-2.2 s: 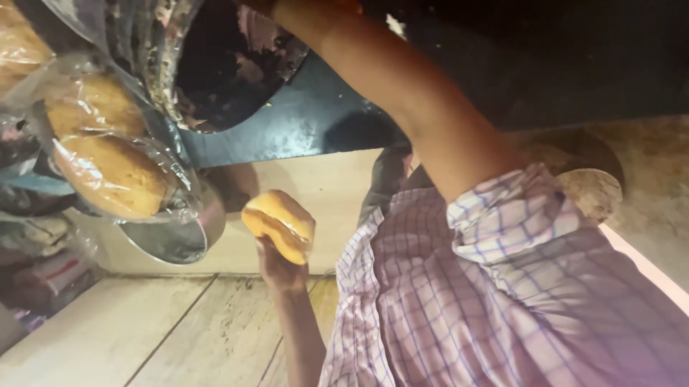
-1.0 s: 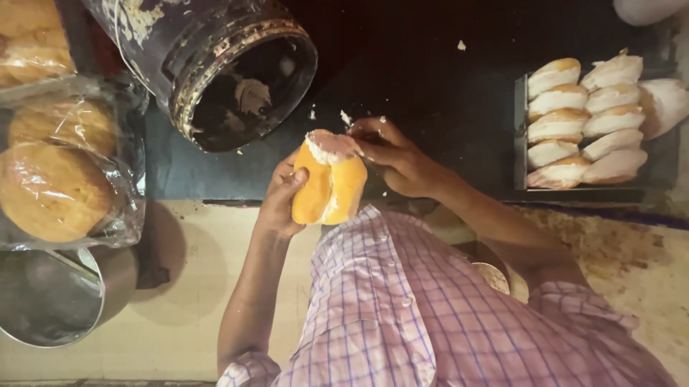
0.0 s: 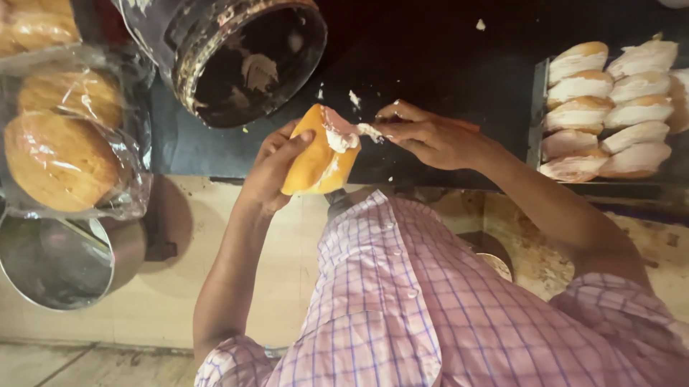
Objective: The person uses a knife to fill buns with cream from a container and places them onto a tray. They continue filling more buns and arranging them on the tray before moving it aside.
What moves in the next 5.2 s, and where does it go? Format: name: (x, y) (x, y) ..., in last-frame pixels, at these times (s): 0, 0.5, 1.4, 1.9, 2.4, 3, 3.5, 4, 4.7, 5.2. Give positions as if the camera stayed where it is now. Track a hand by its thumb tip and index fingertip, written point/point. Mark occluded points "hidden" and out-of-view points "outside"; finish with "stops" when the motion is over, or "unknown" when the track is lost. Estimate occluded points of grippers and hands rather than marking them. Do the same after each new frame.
split bun with cream: (321, 152) (310, 136) (339, 166) (330, 166) (313, 137) (311, 109) (325, 112) (304, 113) (303, 115) (297, 93)
orange-handled knife: (409, 129) (405, 119) (373, 124) (390, 111) (396, 132) (397, 147) (389, 126) (383, 135) (390, 84) (380, 129)
left hand: (308, 134)/(323, 122) (297, 137)/(299, 108) (312, 168)/(339, 124) (314, 171)/(328, 127) (296, 127)/(305, 112) (293, 116)/(288, 92) (312, 124)/(309, 91) (294, 124)/(289, 92) (293, 136)/(278, 77) (286, 101)/(280, 73)
right hand: (394, 143)/(372, 130) (401, 138)/(364, 131) (390, 146)/(366, 131) (403, 129)/(383, 110) (386, 145)/(363, 132) (391, 157)/(362, 146) (397, 148)/(389, 129) (391, 148)/(371, 131) (367, 99)/(341, 84) (364, 139)/(347, 127)

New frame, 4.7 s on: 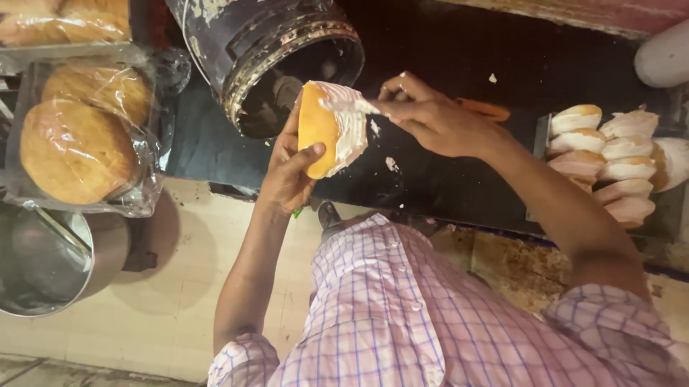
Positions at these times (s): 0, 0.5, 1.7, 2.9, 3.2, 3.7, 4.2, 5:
split bun with cream: (332, 129) (327, 109) (588, 245) (625, 270) (641, 247) stops
orange-handled knife: (415, 109) (399, 149) (654, 356) outside outside (630, 294) (390, 194) hidden
left hand: (324, 147)/(311, 93) (318, 115)/(312, 90) (596, 248)/(604, 230) (617, 260)/(642, 250) (653, 241)/outside (523, 199)/(538, 184) (301, 197)/(295, 180) (248, 182)/(235, 167)
right hand: (392, 120)/(369, 104) (382, 157)/(369, 144) (632, 365)/(646, 351) outside outside (616, 310)/(614, 299) (379, 179)/(368, 177) (414, 179)/(439, 160)

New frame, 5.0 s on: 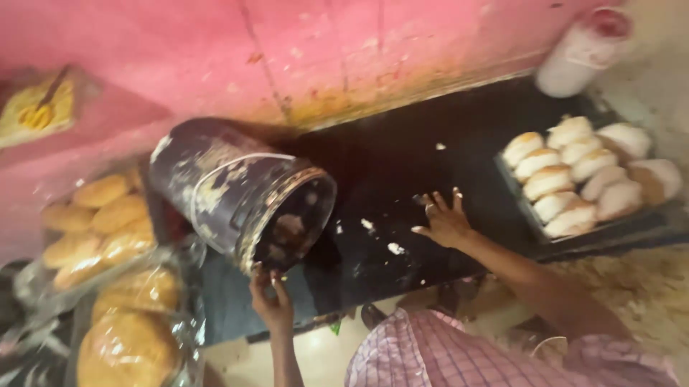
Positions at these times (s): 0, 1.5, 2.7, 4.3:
left hand: (274, 276)/(260, 266) (287, 294)/(261, 294) (296, 292)/(265, 287) unknown
right hand: (415, 230)/(430, 208) (451, 225)/(453, 213) (458, 262)/(472, 242) (361, 266)/(373, 240)

